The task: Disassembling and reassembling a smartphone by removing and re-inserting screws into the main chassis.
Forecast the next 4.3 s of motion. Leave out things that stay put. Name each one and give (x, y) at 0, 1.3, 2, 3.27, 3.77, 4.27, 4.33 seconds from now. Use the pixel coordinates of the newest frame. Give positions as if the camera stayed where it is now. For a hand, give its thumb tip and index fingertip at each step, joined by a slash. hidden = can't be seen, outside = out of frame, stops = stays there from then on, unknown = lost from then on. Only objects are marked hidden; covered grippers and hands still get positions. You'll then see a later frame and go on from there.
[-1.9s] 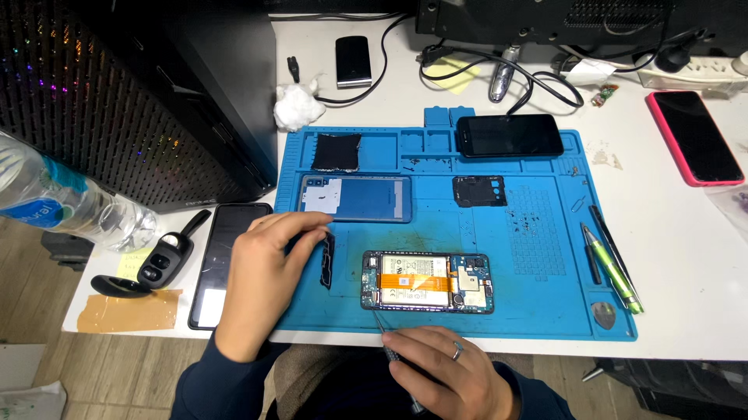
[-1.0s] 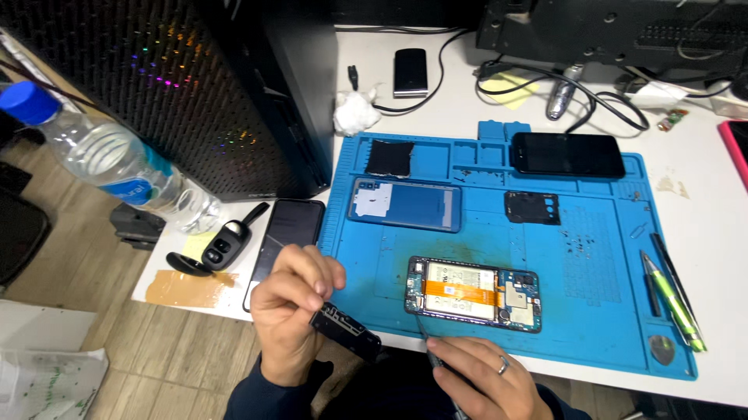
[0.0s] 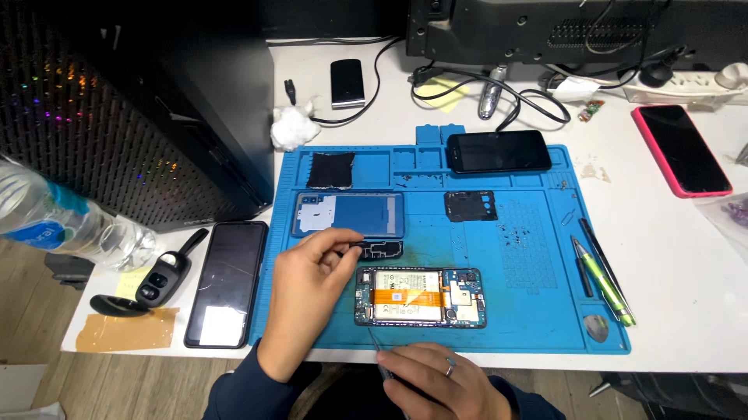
gray metal precision screwdriver: (385, 370) (385, 370) (513, 340) hidden hidden (549, 308) (546, 310)
left hand: (354, 250)/(362, 240) (365, 258)/(368, 249) (377, 333)/(373, 262) (334, 302)/(339, 304) (362, 270)/(352, 269) (372, 247)/(358, 240) (375, 250)/(360, 238)
right hand: (389, 397)/(388, 382) (393, 397)/(390, 385) (475, 346)/(484, 331) unknown

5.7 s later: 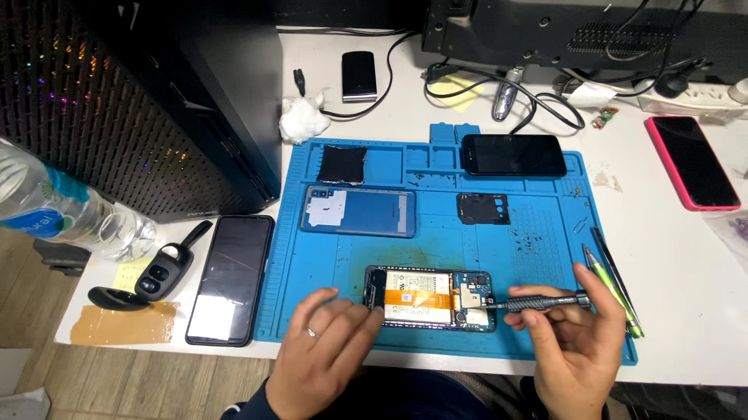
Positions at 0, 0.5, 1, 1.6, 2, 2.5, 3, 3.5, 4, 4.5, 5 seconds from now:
left hand: (366, 326)/(379, 311) (361, 324)/(371, 310) (371, 323)/(379, 316) (372, 327)/(375, 317) (380, 337)/(379, 306) (376, 324)/(372, 314) (375, 325)/(372, 312) (376, 314)/(369, 309) (379, 322)/(373, 311) (361, 325)/(379, 306) (337, 243)/(334, 245)

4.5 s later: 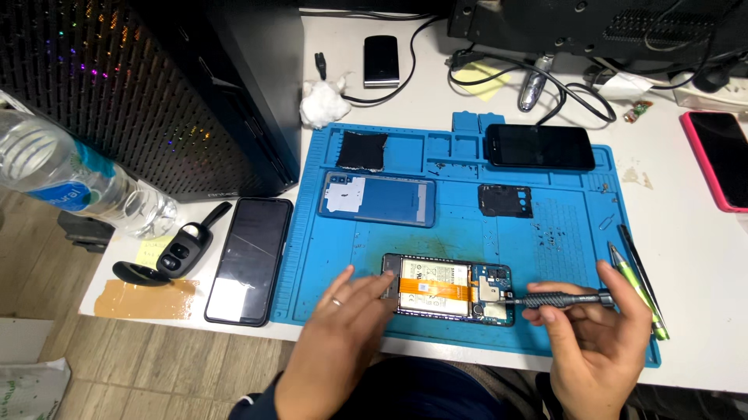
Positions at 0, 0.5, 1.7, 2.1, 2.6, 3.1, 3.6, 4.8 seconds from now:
gray metal precision screwdriver: (555, 300) (555, 299) (551, 299) (551, 299) (550, 298) (552, 299) (551, 298) (485, 252)
left hand: (377, 313)/(396, 295) (355, 230)/(352, 232) (382, 254)/(383, 257) (379, 250)/(382, 254) (379, 255)/(384, 254) (374, 252)/(380, 245) (381, 262)/(385, 239) (375, 264)/(377, 252)
right hand: (548, 305)/(601, 266) (546, 305)/(600, 266) (543, 305)/(596, 266) (542, 304)/(596, 266) (543, 304)/(597, 267) (545, 305)/(599, 268) (544, 306)/(596, 267) (482, 263)/(511, 195)

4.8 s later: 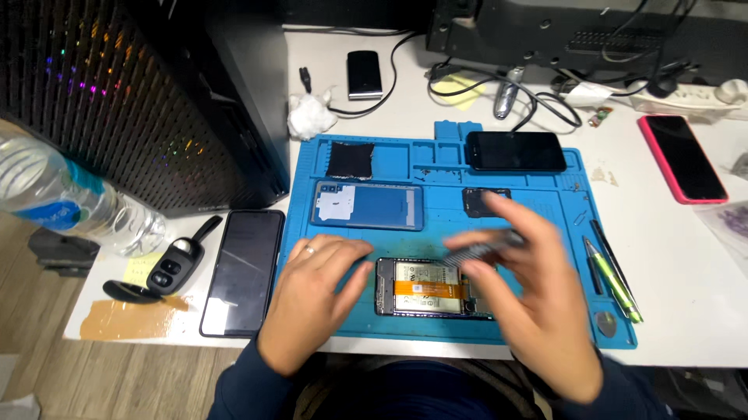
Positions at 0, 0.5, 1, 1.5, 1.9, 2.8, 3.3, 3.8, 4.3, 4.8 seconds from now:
gray metal precision screwdriver: (477, 251) (408, 218) (403, 222) (404, 222) (403, 222) (399, 226) (398, 221) (394, 225) (388, 227) (389, 231)
left hand: (372, 269)/(373, 257) (403, 323)/(398, 299) (397, 317)/(399, 297) stops
right hand: (475, 261)/(497, 197) (405, 231)/(416, 184) (398, 237)/(403, 192) (399, 237)/(406, 191) (399, 238)/(405, 191) (396, 237)/(390, 200) (399, 229)/(395, 191) (390, 240)/(385, 194) (390, 241)/(377, 194) (391, 241)/(374, 203)

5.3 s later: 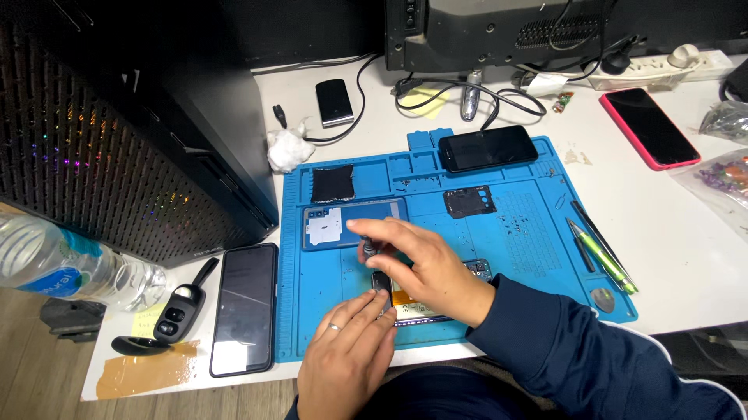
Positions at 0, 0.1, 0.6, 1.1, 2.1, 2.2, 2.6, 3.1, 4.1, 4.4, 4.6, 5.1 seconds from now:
gray metal precision screwdriver: (369, 249) (370, 246) (373, 244) (368, 251) (394, 225) (397, 226) (401, 226) (405, 225) (410, 219) stops
left hand: (394, 325)/(395, 311) (394, 325)/(395, 312) (395, 326)/(395, 312) (395, 325)/(395, 310) (334, 257)/(340, 251) (337, 259)/(343, 254) (344, 258)/(341, 258) (348, 258)/(348, 261) (385, 267)/(386, 268) (385, 266)/(389, 269) (385, 267)/(389, 268) (385, 282)/(385, 278)
right hand: (372, 258)/(350, 226) (368, 259)/(352, 225) (371, 254)/(357, 217) (378, 254)/(348, 231) (387, 242)/(387, 191) (391, 242)/(391, 190) (394, 244)/(394, 191) (397, 243)/(399, 190) (403, 237)/(407, 186) (403, 236)/(409, 184) (402, 237)/(408, 186) (400, 235)/(402, 184)

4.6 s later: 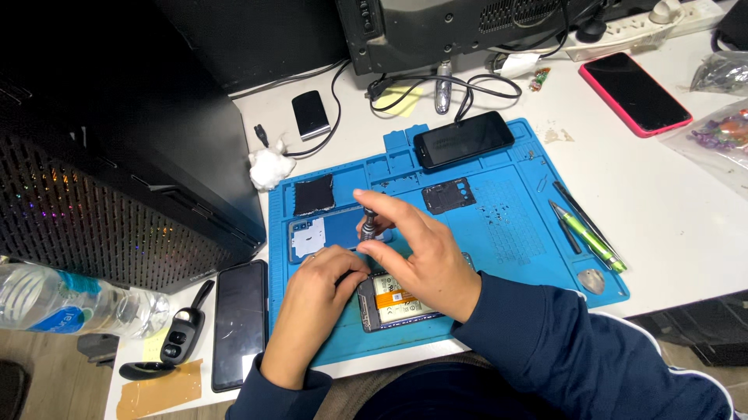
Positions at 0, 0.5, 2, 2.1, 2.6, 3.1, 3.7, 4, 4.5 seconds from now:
gray metal precision screwdriver: (368, 229) (366, 228) (346, 252) (344, 252) (342, 258) (340, 250) (348, 251) stops
left hand: (363, 273)/(367, 274) (358, 290)/(359, 285) (372, 323)/(368, 308) stops
right hand: (363, 245)/(358, 196) (362, 244)/(355, 194) (348, 261)/(327, 225) (347, 261)/(324, 227) (343, 266)/(319, 236) (338, 264)/(320, 229) (341, 268)/(330, 229) (346, 263)/(334, 223) (347, 264)/(327, 229)

